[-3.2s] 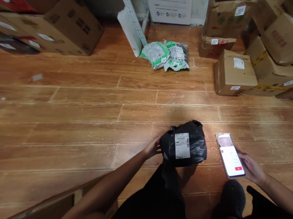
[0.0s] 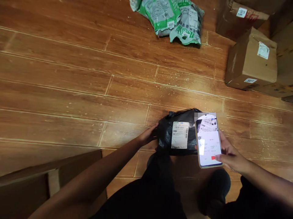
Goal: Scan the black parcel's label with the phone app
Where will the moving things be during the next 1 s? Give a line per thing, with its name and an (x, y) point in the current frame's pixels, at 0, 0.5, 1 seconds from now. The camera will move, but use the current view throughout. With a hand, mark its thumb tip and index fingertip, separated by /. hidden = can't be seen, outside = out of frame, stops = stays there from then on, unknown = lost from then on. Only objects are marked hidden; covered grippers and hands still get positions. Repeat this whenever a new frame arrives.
smartphone: (209, 141) (209, 141) (192, 160)
right hand: (213, 157)/(208, 128) (210, 164)/(209, 127) (197, 194)/(190, 142)

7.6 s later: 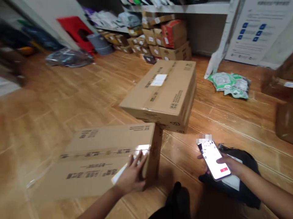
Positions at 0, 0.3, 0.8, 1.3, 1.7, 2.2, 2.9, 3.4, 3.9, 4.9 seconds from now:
smartphone: (214, 159) (257, 168) (284, 189) (276, 191) (261, 181) (254, 172) (240, 160) (244, 164) (244, 162) (281, 184)
large flat printed cardboard box: (101, 159) (151, 143) stops
left hand: (141, 181)/(144, 156) (194, 150)/(188, 137) (279, 174)/outside (276, 187)/(278, 180) (257, 171)/(263, 170) (250, 166)/(252, 156) (237, 157)/(241, 150) (241, 157)/(244, 151) (239, 154)/(246, 152) (217, 176)/(213, 177)
right hand: (216, 164)/(202, 156) (262, 160)/(237, 164) (292, 196)/(278, 171) (273, 207)/(268, 173) (270, 190)/(256, 167) (260, 173)/(248, 164) (245, 175)/(236, 151) (254, 180)/(241, 153) (255, 174)/(241, 154) (292, 210)/(276, 171)

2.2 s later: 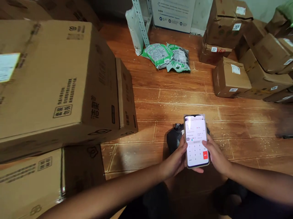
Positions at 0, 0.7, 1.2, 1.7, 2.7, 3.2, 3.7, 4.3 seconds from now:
black plastic parcel with white label: (179, 137) (179, 137) (179, 137) (179, 137) (179, 137) (189, 139) (201, 115) outside
smartphone: (196, 141) (181, 140) (187, 139) (187, 138) (216, 136) (217, 134) (230, 126) (285, 88)
left hand: (187, 143)/(193, 128) (168, 145)/(180, 129) (176, 140)/(186, 127) (175, 137)/(187, 127) (174, 160)/(174, 160) (180, 153)/(165, 145) (199, 123)/(203, 126) outside/(264, 69)
right hand: (199, 140)/(193, 135) (186, 152)/(178, 131) (196, 149)/(184, 130) (197, 143)/(184, 131) (222, 151)/(214, 126) (225, 141)/(214, 125) (236, 129)/(227, 119) outside/(260, 74)

